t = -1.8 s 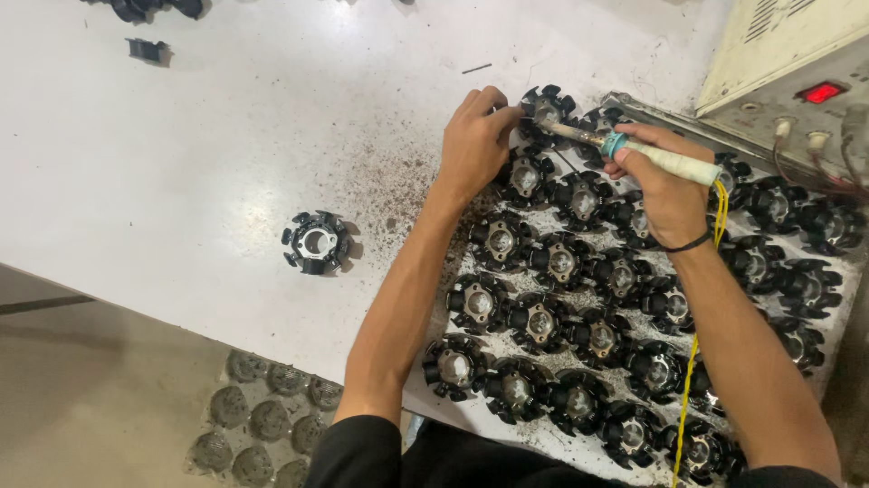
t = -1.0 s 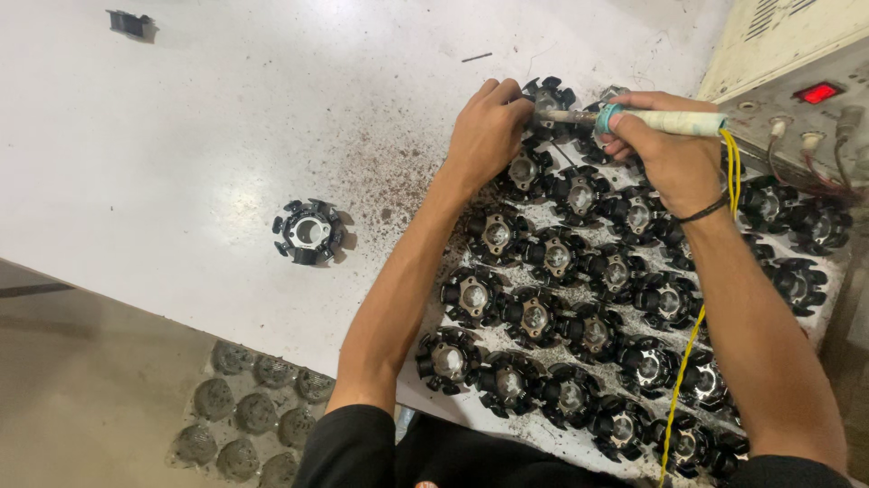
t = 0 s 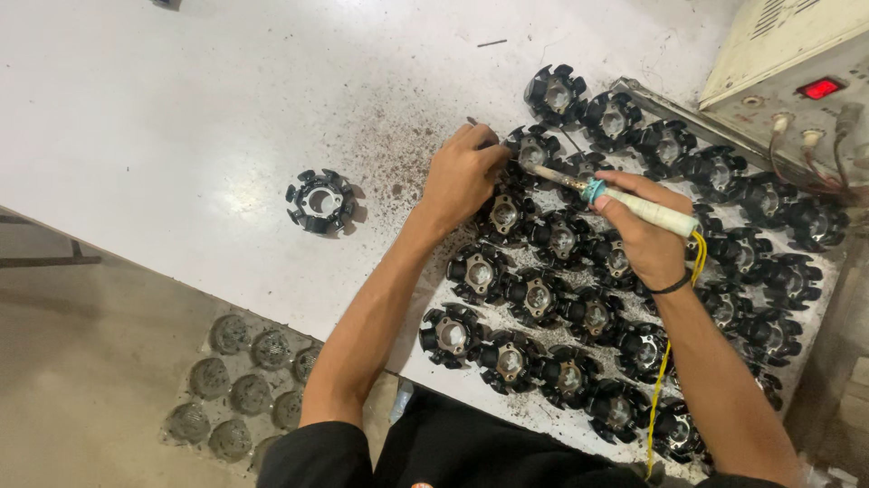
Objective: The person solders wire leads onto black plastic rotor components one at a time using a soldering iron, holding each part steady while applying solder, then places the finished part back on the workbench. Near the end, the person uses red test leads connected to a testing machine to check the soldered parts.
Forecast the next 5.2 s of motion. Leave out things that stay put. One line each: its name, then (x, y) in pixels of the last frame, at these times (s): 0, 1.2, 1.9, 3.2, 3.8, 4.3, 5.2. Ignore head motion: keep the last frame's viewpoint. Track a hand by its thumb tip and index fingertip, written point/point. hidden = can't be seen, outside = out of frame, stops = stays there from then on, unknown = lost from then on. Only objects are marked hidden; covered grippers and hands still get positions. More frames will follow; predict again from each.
soldering iron with teal collar and yellow cord: (607, 197) (597, 252) (591, 228) (571, 329) (564, 307) (545, 397) (518, 412)
thin solder wire: hidden (365, 299) (372, 304) (360, 349) (364, 344) (358, 351) (347, 365)
left hand: (499, 162)/(506, 153) (467, 220)/(481, 205) (484, 218)/(489, 210) (450, 294)/(466, 278) (456, 289)/(471, 273) (422, 342)/(434, 330) (420, 360)/(435, 345)
right hand: (601, 200)/(600, 175) (591, 255)/(590, 231) (583, 227)/(579, 212) (559, 329)/(559, 302) (555, 312)/(552, 287) (542, 400)/(540, 373) (509, 417)/(509, 383)

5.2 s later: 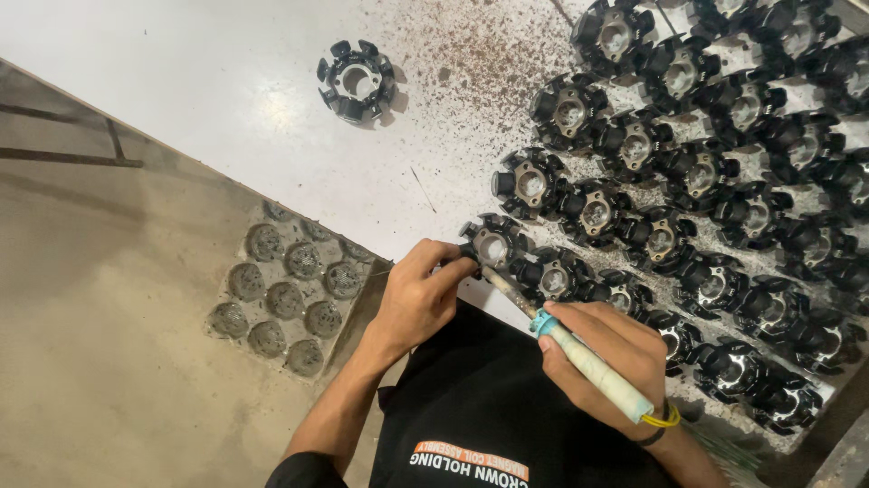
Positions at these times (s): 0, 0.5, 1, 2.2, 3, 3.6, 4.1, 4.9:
soldering iron with teal collar and yellow cord: (555, 335) (557, 327) (744, 431) (786, 419) hidden hidden hidden hidden
cream soldering iron with green cord: hidden hidden hidden (831, 435) (648, 273) (540, 282) (543, 292) (546, 293)
thin solder wire: (377, 274) (483, 357) (614, 460) (564, 391) (675, 335) hidden hidden hidden
left hand: (453, 276)/(471, 261) (446, 272)/(460, 258) (594, 434)/(618, 452) (562, 385)/(562, 386) (664, 334)/(678, 335) (437, 249)/(448, 234) (449, 263)/(454, 252) (445, 267)/(458, 248)
right hand: (546, 338)/(551, 303) (549, 337)/(552, 300) (725, 426)/(752, 414) (807, 455)/(831, 465) (592, 373)/(621, 367) (548, 294)/(537, 267) (557, 308)/(550, 280) (562, 312)/(552, 284)

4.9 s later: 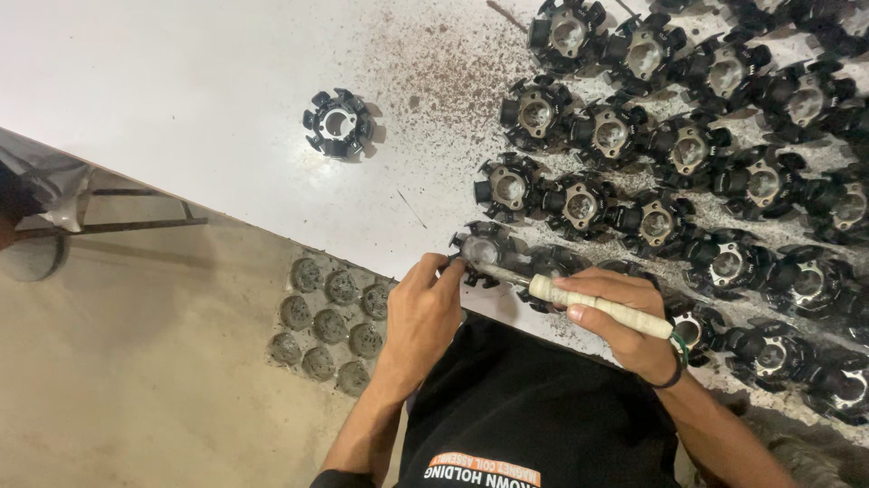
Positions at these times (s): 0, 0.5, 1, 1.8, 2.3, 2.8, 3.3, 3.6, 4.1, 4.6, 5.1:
cream soldering iron with green cord: (558, 291) (559, 286) (596, 235) (581, 234) (581, 235) (585, 230) (611, 222) (613, 158) (603, 166) (602, 169) (609, 164)
left hand: (453, 277)/(462, 258) (456, 275)/(460, 262) (451, 223)/(458, 209) (482, 197)/(489, 188) (477, 199)/(487, 189) (478, 202)/(486, 189) (485, 198)/(484, 192) (467, 123)/(478, 111) (493, 128)/(507, 115) (506, 120)/(512, 119) (503, 122)/(514, 119)
right hand: (577, 309)/(563, 282) (577, 309)/(560, 284) (614, 250)/(605, 223) (594, 247)/(584, 222) (595, 251)/(588, 224) (598, 249)/(589, 223) (633, 232)/(626, 206) (627, 171)/(618, 147) (616, 178)/(607, 156) (614, 180)/(607, 158) (625, 178)/(616, 153)

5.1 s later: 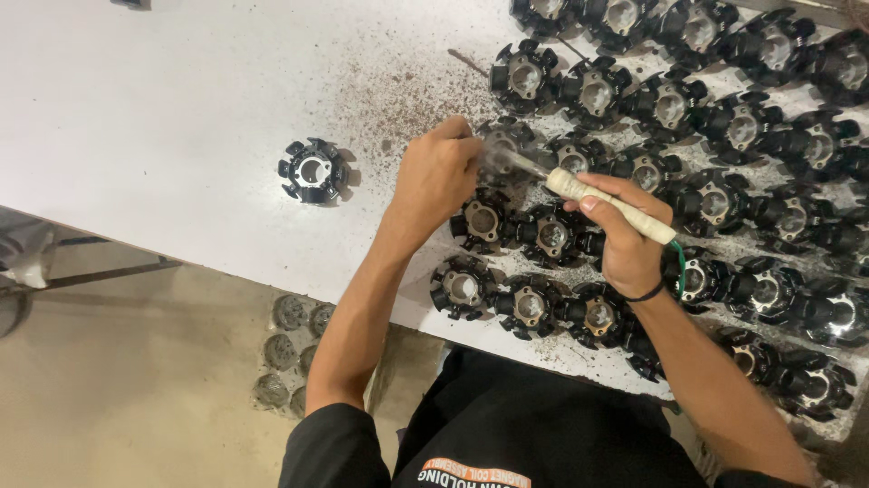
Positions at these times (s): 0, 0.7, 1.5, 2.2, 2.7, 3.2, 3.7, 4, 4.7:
cream soldering iron with green cord: (576, 190) (642, 135) (592, 122) (597, 118) (592, 120) (649, 56) (606, 52) (605, 54) (616, 52)
thin solder wire: hidden (389, 298) (406, 276) (408, 274) (405, 277) (396, 260) (408, 267) (416, 252) (419, 251)
left hand: (473, 155)/(483, 152) (486, 139)/(501, 136) (494, 74)/(506, 76) (496, 77)/(504, 76) (492, 79)/(502, 77) (530, 17)/(539, 25) (496, 18)/(514, 8) (509, 10)/(525, 6) (518, 18)/(522, 20)
right hand: (591, 202)/(581, 179) (653, 145)/(645, 119) (603, 132)/(594, 110) (606, 128)/(597, 107) (605, 129)/(596, 107) (659, 64)/(655, 42) (618, 60)/(610, 40) (615, 61)/(608, 40) (625, 61)/(618, 40)

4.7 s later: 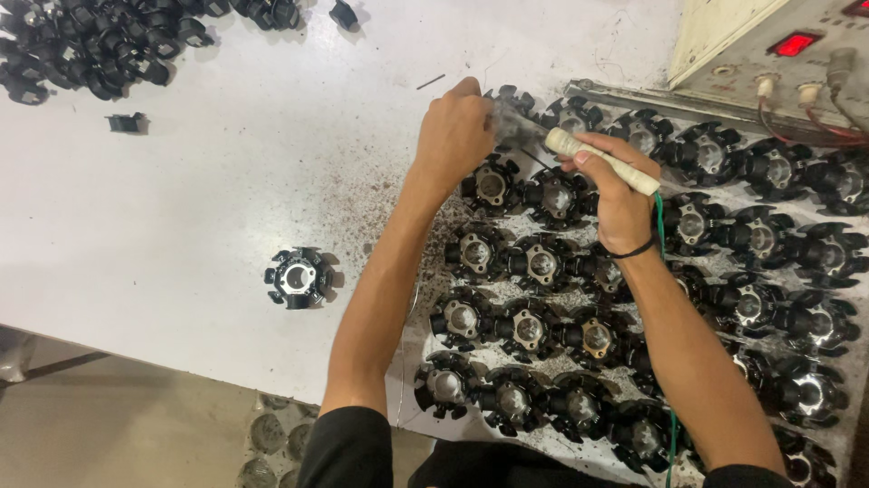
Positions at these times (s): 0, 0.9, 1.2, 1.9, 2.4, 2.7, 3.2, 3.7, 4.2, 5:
cream soldering iron with green cord: (574, 149) (633, 127) (629, 155) (625, 166) (629, 170) (635, 166) (656, 159) (612, 230) stops
thin solder wire: (405, 332) (410, 330) (412, 329) (427, 301) (424, 313) (423, 314) (421, 313) (400, 366) stops
left hand: (485, 118)/(489, 120) (488, 88)/(488, 93) (542, 35)/(565, 16) (537, 118)/(544, 120) (539, 126)/(541, 130) (538, 124)/(543, 127) (547, 110)/(547, 111) (516, 184)/(527, 180) stops
right hand: (582, 158)/(574, 139) (641, 140)/(634, 119) (642, 161)/(635, 144) (639, 169)/(630, 154) (645, 174)/(636, 159) (646, 174)/(636, 158) (673, 164)/(665, 146) (624, 239)/(617, 219) stops

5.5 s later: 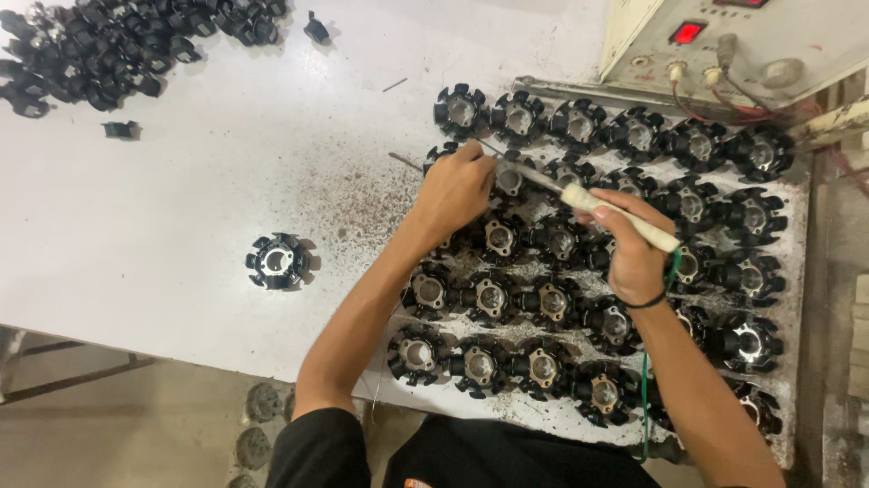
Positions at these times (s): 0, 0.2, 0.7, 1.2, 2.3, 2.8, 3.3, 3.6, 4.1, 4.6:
cream soldering iron with green cord: (588, 203) (580, 265) (561, 273) (561, 275) (566, 274) (560, 340) (559, 337) (558, 340) (562, 339) (622, 336)
thin solder wire: (382, 361) (385, 341) hidden hidden hidden hidden hidden hidden hidden hidden
left hand: (489, 172)/(490, 168) (468, 209)/(476, 200) (475, 239)/(482, 233) (477, 241)/(485, 235) (487, 233)/(487, 228) (467, 300)/(475, 292) (466, 311)/(478, 295) (471, 299)/(479, 292) (471, 299)/(479, 292) (464, 300)/(462, 293)
right hand: (602, 209)/(595, 191) (593, 267)/(585, 247) (571, 282)/(564, 262) (572, 286)/(565, 264) (582, 286)/(575, 264) (574, 356)/(566, 332) (575, 350)/(564, 330) (572, 354)/(564, 330) (576, 352)/(569, 329) (635, 354)/(626, 331)

